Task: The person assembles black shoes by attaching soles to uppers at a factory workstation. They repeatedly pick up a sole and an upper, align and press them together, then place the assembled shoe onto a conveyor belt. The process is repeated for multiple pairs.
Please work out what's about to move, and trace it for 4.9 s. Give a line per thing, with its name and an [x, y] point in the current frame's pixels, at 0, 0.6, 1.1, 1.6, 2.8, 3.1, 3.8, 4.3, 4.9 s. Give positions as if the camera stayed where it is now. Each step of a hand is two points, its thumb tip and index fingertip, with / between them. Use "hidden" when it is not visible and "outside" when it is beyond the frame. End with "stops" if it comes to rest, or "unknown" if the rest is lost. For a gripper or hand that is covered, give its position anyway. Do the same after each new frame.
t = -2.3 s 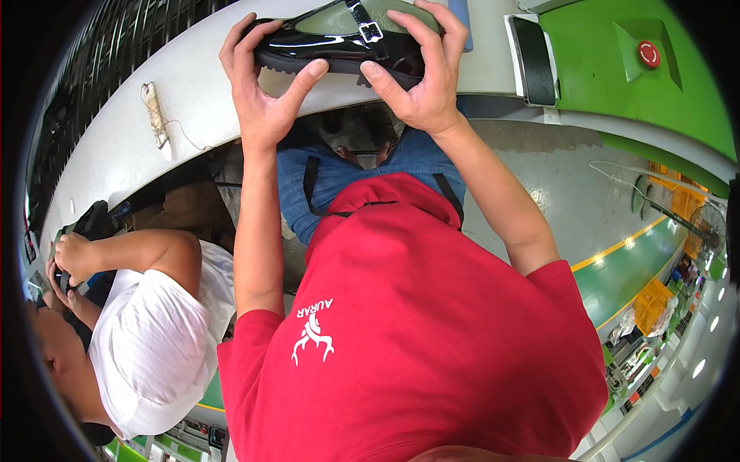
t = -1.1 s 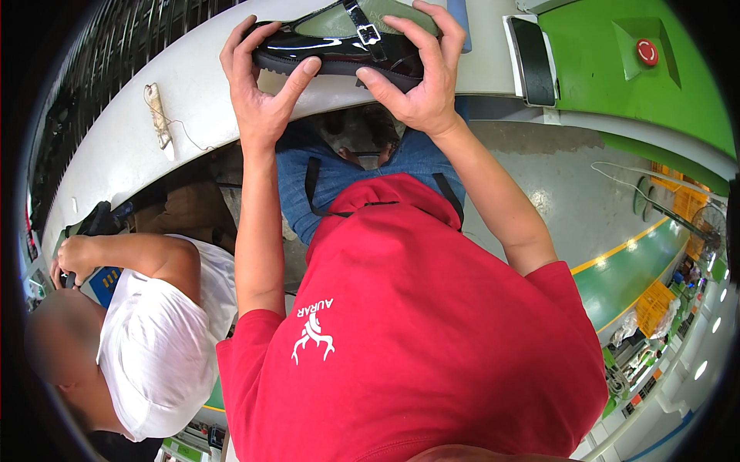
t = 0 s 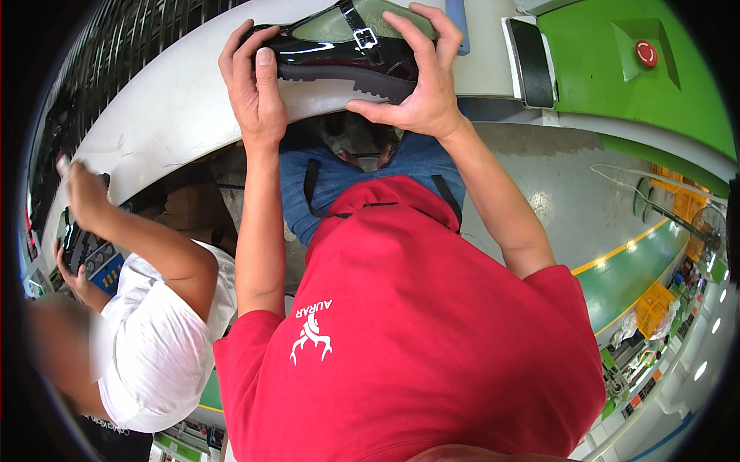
black buckled shoe with sole on green last: [341, 52] [347, 48] [345, 47] [343, 36] [314, 122] [337, 139] [349, 144] [345, 127] hidden
left hand: [267, 53]/[277, 29] [270, 48]/[278, 25] [272, 47]/[278, 24] [303, 56]/[242, 23] [328, 167]/[288, 88] [326, 118]/[315, 91] [312, 117]/[307, 94] [307, 133]/[305, 108] [323, 149]/[321, 146]
right hand: [358, 100]/[398, 11] [357, 89]/[404, 8] [357, 88]/[399, 9] [365, 74]/[411, 8] [399, 134]/[330, 154] [389, 138]/[327, 166] [403, 122]/[325, 160] [388, 140]/[338, 150] unknown

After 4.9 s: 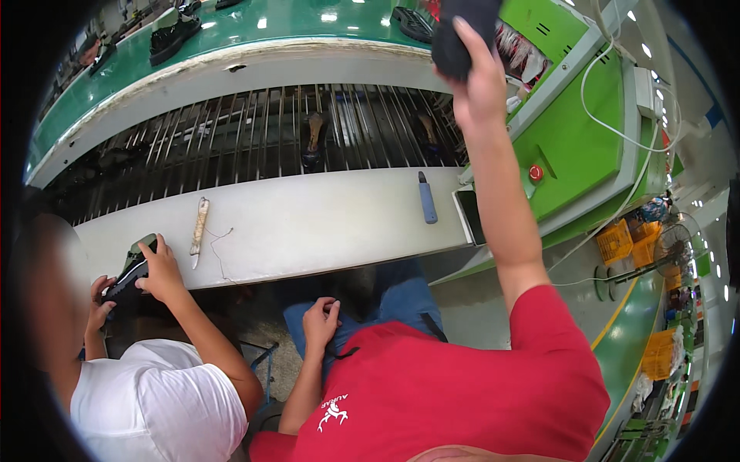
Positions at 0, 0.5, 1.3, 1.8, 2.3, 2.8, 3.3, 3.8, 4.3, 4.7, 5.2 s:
black buckled shoe with sole on green last: [465, 32] [328, 3] [360, 14] [360, 14] [360, 14] [360, 14] hidden hidden hidden hidden hidden
left hand: [338, 303]/[335, 302] [327, 303]/[325, 302] [350, 304]/[344, 303] [367, 301]/[359, 298] [339, 296]/[333, 294] [320, 312]/[293, 306] [315, 309]/[290, 304] [312, 310]/[288, 306] [314, 311]/[289, 306] [314, 308]/[289, 300] [317, 309]/[293, 305]
right hand: [470, 28]/[452, 21] [317, 16]/outside [451, 42]/[454, 47] [465, 46]/[467, 56] [469, 57]/[464, 63] [477, 77]/[465, 81] [532, 169]/[528, 125] [547, 181]/[556, 194] [541, 191]/[550, 197] [530, 196]/[541, 197] [493, 113]/[486, 101]

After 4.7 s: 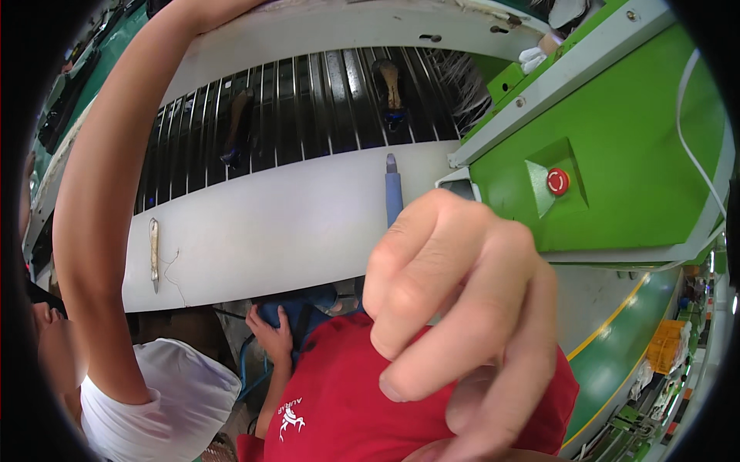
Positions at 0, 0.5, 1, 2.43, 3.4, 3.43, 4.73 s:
black rubber sole: hidden hidden hidden outside [253, 181] [252, 183] [290, 252]
left hand: [279, 304]/[255, 296] [283, 304]/[261, 300] [284, 303]/[262, 298] [285, 303]/[265, 298] [244, 198]/[218, 167] [242, 186]/[214, 155] [265, 219]/[245, 204]
right hand: [412, 412]/[415, 443] [421, 114]/[394, 85] outside outside [266, 168]/[263, 125] [265, 168]/[263, 131] [289, 209]/[292, 186]

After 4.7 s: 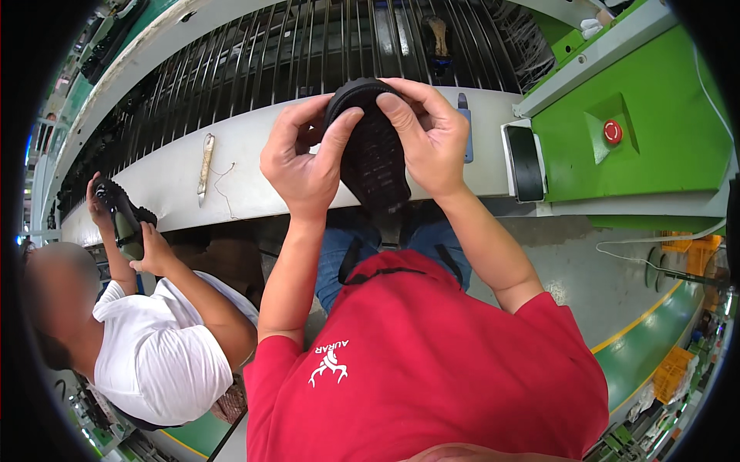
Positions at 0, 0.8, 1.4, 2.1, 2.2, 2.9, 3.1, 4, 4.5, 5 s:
black rubber sole: [370, 148] [351, 141] [359, 127] [370, 137] [364, 137] [338, 136] [333, 133] [333, 127] [305, 100] [314, 90]
glossy black shoe upper on green last: [438, 40] [438, 35] [425, 57] [413, 87] [413, 89] [399, 127] [390, 123] [395, 129] [360, 152] [348, 160]
left hand: [350, 111]/[329, 97] [321, 92]/[320, 98] [317, 84]/[319, 91] [335, 82]/[315, 72] [332, 89]/[310, 80] [303, 78]/[302, 75] [296, 78]/[294, 73] [260, 84]/[302, 67] [304, 109]/[301, 72] [331, 119]/[300, 78]
right hand: [378, 103]/[380, 86] [421, 56]/[456, 31] [449, 73]/[431, 35] [394, 71]/[403, 48] [387, 75]/[397, 51] [392, 106]/[427, 64] [386, 130]/[408, 92] [391, 199]/[423, 140] [371, 225]/[397, 160] unknown

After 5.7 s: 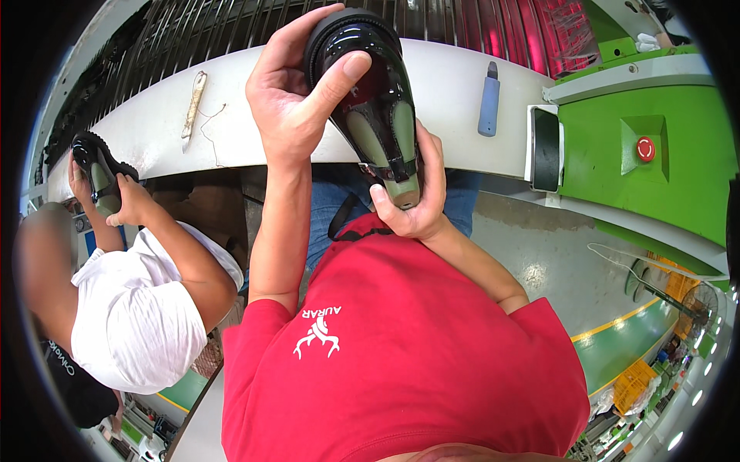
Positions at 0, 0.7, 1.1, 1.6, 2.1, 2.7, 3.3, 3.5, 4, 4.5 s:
black rubber sole: [341, 23] [323, 29] [343, 22] [343, 25] [339, 26] [377, 54] [493, 62] [490, 57] [449, 52] [397, 44]
glossy black shoe upper on green last: [372, 110] [374, 106] [373, 110] [372, 112] [368, 115] [391, 135] [487, 131] [485, 125] [449, 120] [405, 107]
left hand: [352, 58]/[324, 11] [359, 49]/[329, 7] [352, 58]/[323, 14] [366, 63]/[330, 15] [358, 65]/[323, 17] [382, 110]/[347, 35] [503, 109]/[490, 37] [499, 99]/[485, 32] [463, 97]/[455, 32] [420, 83]/[415, 18]
right hand: [376, 189]/[413, 121] [377, 188]/[414, 118] [375, 192]/[412, 122] [377, 191]/[415, 122] [378, 194]/[411, 122] [383, 202]/[433, 142] [439, 190]/[501, 150] [441, 188]/[501, 147] [421, 185]/[479, 140] [386, 183]/[451, 127]

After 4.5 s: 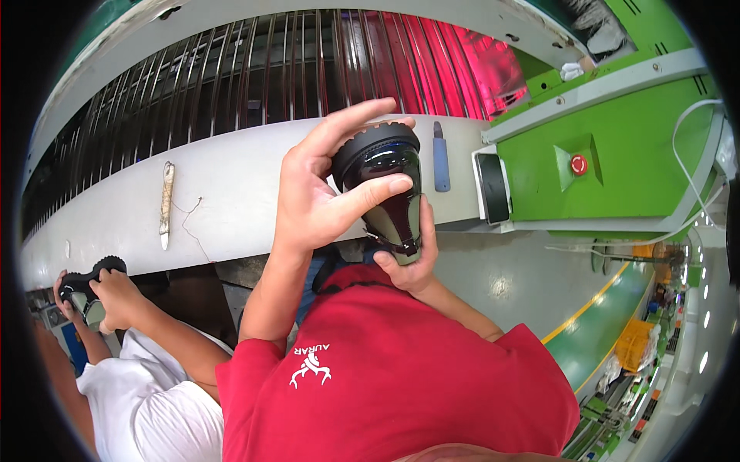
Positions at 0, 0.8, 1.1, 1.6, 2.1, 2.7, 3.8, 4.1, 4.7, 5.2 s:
black rubber sole: [370, 135] [407, 132] [401, 151] [389, 159] [390, 161] [366, 154] [374, 180] [362, 193] [359, 178] [385, 224]
glossy black shoe upper on green last: [387, 194] [435, 169] [434, 168] [428, 173] [428, 177] [407, 190] [381, 212] [372, 221] [368, 207] [398, 196]
left hand: [409, 181]/[395, 120] [438, 165]/[418, 114] [408, 180]/[394, 145] [392, 184]/[383, 153] [400, 186]/[385, 151] [415, 154]/[389, 117] [352, 219]/[334, 179] [343, 237]/[330, 195] [344, 213]/[333, 171] [381, 235]/[360, 159]
right hand: [372, 255]/[417, 195] [431, 221]/[441, 171] [442, 207]/[434, 172] [438, 206]/[426, 177] [431, 211]/[429, 172] [408, 234]/[427, 180] [410, 227]/[401, 200] [405, 232]/[384, 213] [400, 217]/[379, 191] [417, 215]/[406, 182]

